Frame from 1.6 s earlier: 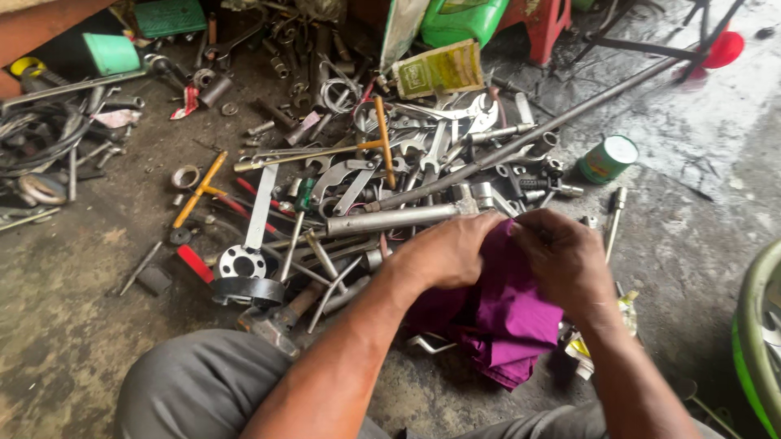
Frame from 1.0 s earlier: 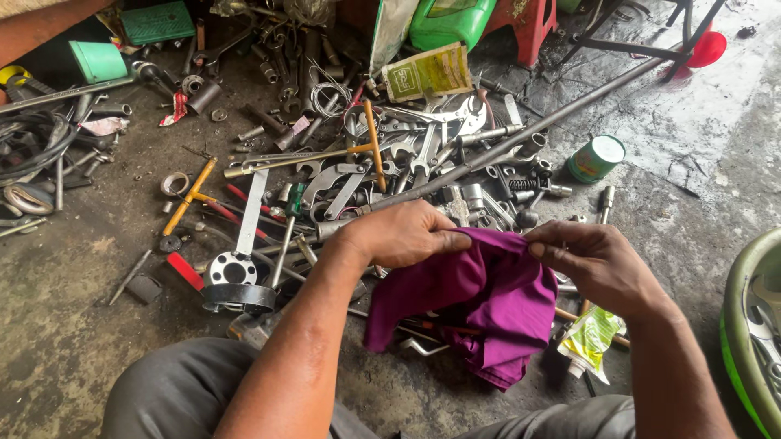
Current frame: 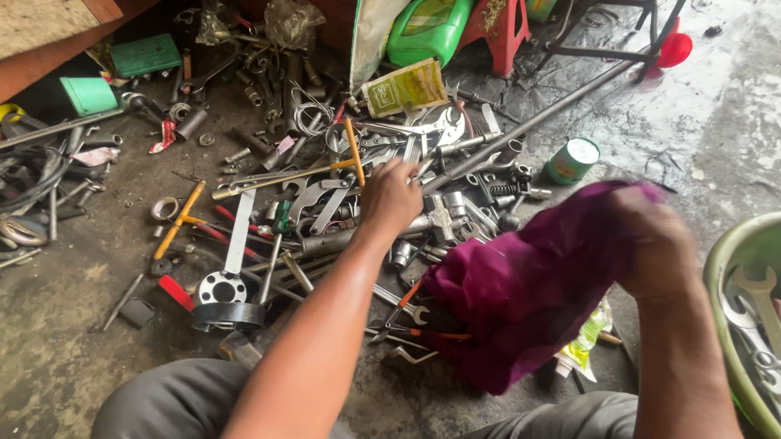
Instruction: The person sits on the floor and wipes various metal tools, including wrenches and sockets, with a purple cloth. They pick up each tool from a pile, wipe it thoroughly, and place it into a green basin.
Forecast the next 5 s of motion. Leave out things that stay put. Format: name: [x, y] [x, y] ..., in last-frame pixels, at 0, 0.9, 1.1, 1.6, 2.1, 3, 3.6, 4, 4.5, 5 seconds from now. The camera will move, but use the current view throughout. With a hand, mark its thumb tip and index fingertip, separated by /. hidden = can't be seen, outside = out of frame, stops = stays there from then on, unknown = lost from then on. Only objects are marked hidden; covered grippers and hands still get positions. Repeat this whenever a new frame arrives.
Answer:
purple cloth: [531, 287] [518, 288] [498, 311] [493, 315] [489, 321] [483, 324] [479, 322] [452, 321] [479, 277] [466, 288]
short silver ring wrench: [406, 159] [311, 94] [398, 210] [443, 218] [444, 217] [446, 277] [437, 272] [434, 292] [479, 220] [448, 216]
left hand: [409, 188]/[413, 177] [323, 109]/[339, 109] [413, 203]/[426, 192] [466, 231]/[465, 202] [460, 219]/[465, 193] [467, 235]/[469, 215] [436, 208]/[439, 213] [354, 168]/[358, 170] [484, 246]/[473, 231] [438, 211]/[436, 224]
right hand: [625, 214]/[609, 215] [573, 200]/[575, 202] [513, 224]/[505, 230] [476, 238]/[477, 235] [466, 239]/[468, 228] [479, 234]/[480, 227] [446, 244]/[448, 227] [434, 269]/[438, 255] [500, 224]/[496, 218] [464, 229]/[462, 223]

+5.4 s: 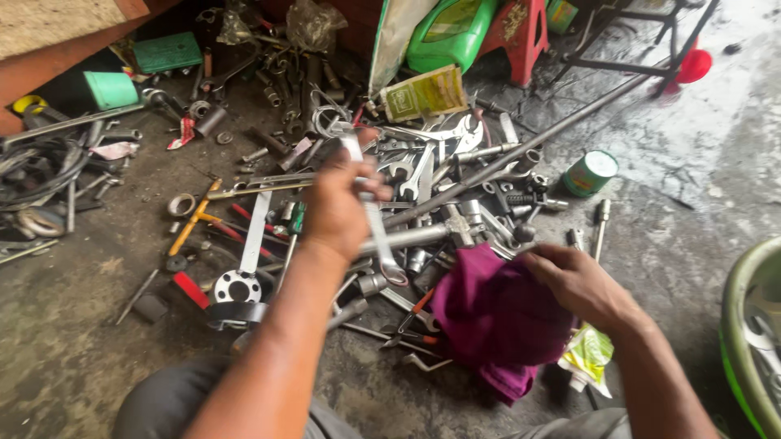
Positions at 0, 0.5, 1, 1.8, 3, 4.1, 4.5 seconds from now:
purple cloth: [500, 317] [473, 327] [493, 309] [489, 323] [499, 320] [495, 323] [489, 328]
short silver ring wrench: [372, 210] [438, 213] [478, 232] [479, 220] [499, 223] [492, 233] [480, 235]
left hand: [354, 163]/[368, 142] [416, 175]/[444, 163] [487, 238]/[472, 218] [495, 246]/[492, 243] [495, 228]/[503, 225] [497, 238]/[498, 225] [482, 237]/[476, 243]
right hand: [520, 263]/[510, 258] [465, 276]/[461, 268] [502, 244]/[501, 230] [496, 264]/[506, 214] [523, 228]/[520, 221] [506, 236]/[495, 229] [496, 240]/[487, 234]

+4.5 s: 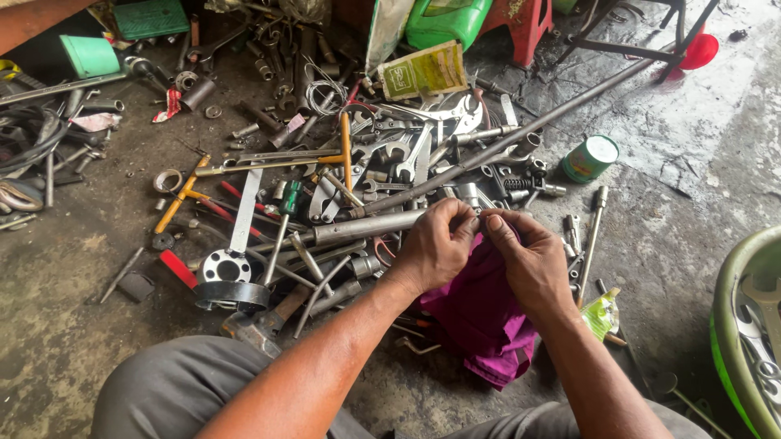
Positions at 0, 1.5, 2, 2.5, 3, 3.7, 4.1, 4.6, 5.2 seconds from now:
purple cloth: [482, 311] [480, 296] [502, 253] [519, 268] [482, 328] [456, 318] [487, 312] [484, 319] [518, 283]
short silver ring wrench: [476, 217] [480, 234] [470, 208] [474, 220] [353, 182] [394, 205] [397, 199] [441, 151] [530, 224]
left hand: [478, 219]/[471, 225] [479, 231]/[487, 234] [467, 210]/[484, 201] [488, 194]/[506, 181] [257, 92]/[307, 142] [292, 101]/[335, 164] [303, 101]/[342, 167] [457, 168]/[481, 170] [514, 253]/[502, 277]
right hand: [491, 222]/[482, 216] [511, 232]/[511, 224] [550, 216]/[545, 174] [544, 199]/[530, 205] [483, 258]/[479, 247] [455, 272]/[450, 267] [502, 234]/[498, 232] [500, 248]/[481, 238] [548, 214]/[543, 199]

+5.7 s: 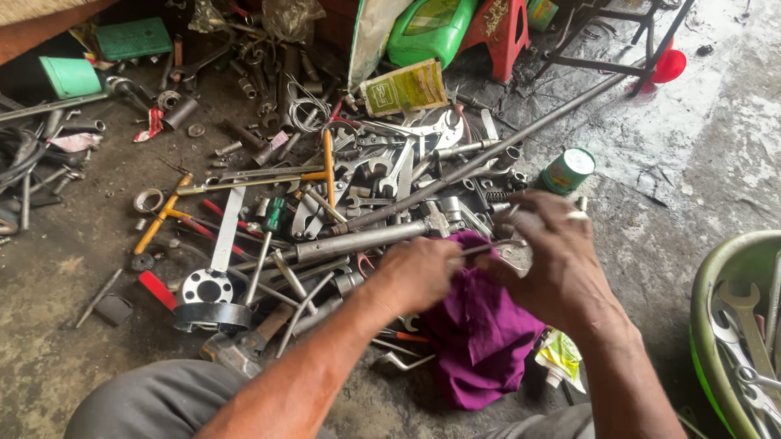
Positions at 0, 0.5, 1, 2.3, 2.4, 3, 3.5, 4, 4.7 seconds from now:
purple cloth: [478, 329] [482, 320] [476, 313] [442, 291] [448, 283] [448, 296] [417, 251] [434, 283] [407, 237]
short silver ring wrench: [482, 249] [778, 269] outside stops
long silver ring wrench: hidden hidden hidden [530, 177] [447, 169] [462, 169] [383, 261] [419, 260] [385, 267]
left hand: [463, 259]/[452, 267] [465, 295]/[448, 274] [476, 340]/[454, 335] [389, 168]/[408, 177] [410, 192]/[432, 194] [459, 236]/[462, 249] [356, 190]/[372, 191] [395, 210]/[405, 218] [338, 163]/[342, 154]
right hand: [492, 263]/[495, 226] outside [494, 237]/[484, 210] [494, 298]/[499, 271] [466, 273]/[453, 259] [472, 252]/[448, 242] [399, 302]/[397, 330] [414, 281]/[417, 305] [402, 284]/[402, 322]

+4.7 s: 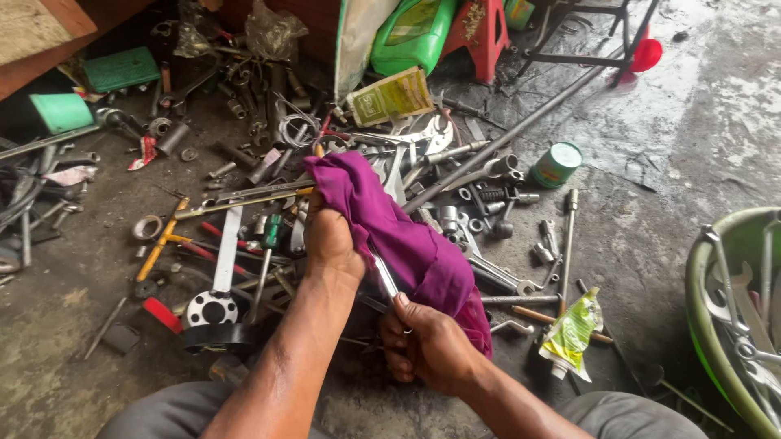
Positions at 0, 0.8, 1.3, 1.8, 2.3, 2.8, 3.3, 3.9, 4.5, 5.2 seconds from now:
purple cloth: [403, 244] [441, 314] [442, 314] [437, 309] [443, 283] [417, 288] [435, 286] [426, 264] [423, 284] [439, 314]
long silver ring wrench: [383, 276] [437, 265] [474, 247] [470, 252] [446, 256] [421, 261] [449, 244] [409, 265] [472, 205] [435, 215]
left hand: [330, 177]/[333, 168] [424, 241]/[437, 232] [454, 230]/[444, 231] [446, 233]/[449, 249] [421, 226]/[433, 200] [383, 200]/[387, 212] [412, 205]/[419, 196] [371, 186]/[386, 182] [380, 200]/[403, 204] [409, 197]/[445, 209]
right hand: [401, 291]/[404, 328] [445, 276]/[461, 289] [488, 249]/[502, 249] [493, 257]/[500, 270] [456, 251]/[445, 294] [435, 278]/[434, 286] [468, 259]/[457, 257] [419, 283]/[417, 317] [508, 233]/[506, 208] [457, 249]/[445, 246]

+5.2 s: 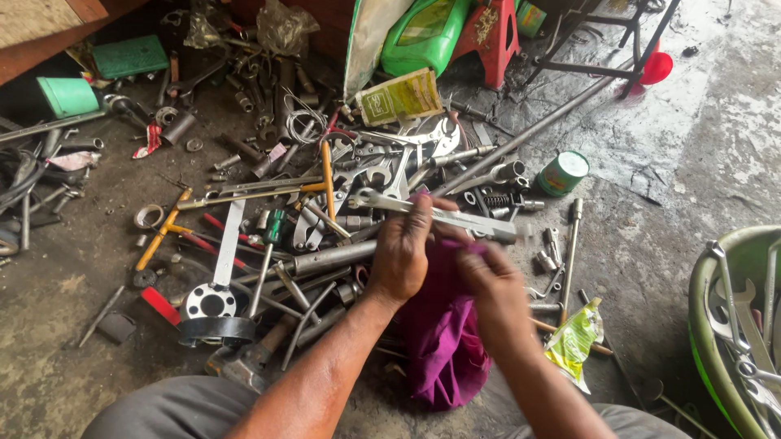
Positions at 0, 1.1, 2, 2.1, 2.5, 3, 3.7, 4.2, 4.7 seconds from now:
purple cloth: [442, 317] [474, 296] [452, 312] [451, 315] [456, 324] [452, 319] [458, 325] [455, 322] [449, 327]
long silver ring wrench: [442, 217] [374, 188] [393, 197] [397, 197] [422, 202] [414, 202] [428, 201] [390, 201] [387, 183]
left hand: [417, 198]/[452, 211] [425, 199]/[438, 200] [429, 216]/[439, 221] [432, 217]/[442, 224] [447, 226]/[455, 233] [441, 224]/[448, 231] [447, 229]/[455, 237] [426, 218]/[433, 222] [428, 213]/[431, 215]
right hand: [462, 252]/[450, 249] [505, 236]/[501, 213] [463, 247]/[452, 248] [468, 250]/[456, 254] [471, 259]/[463, 253] [471, 255]/[466, 246] [467, 261]/[458, 255] [454, 261]/[453, 242] [445, 263]/[460, 266]

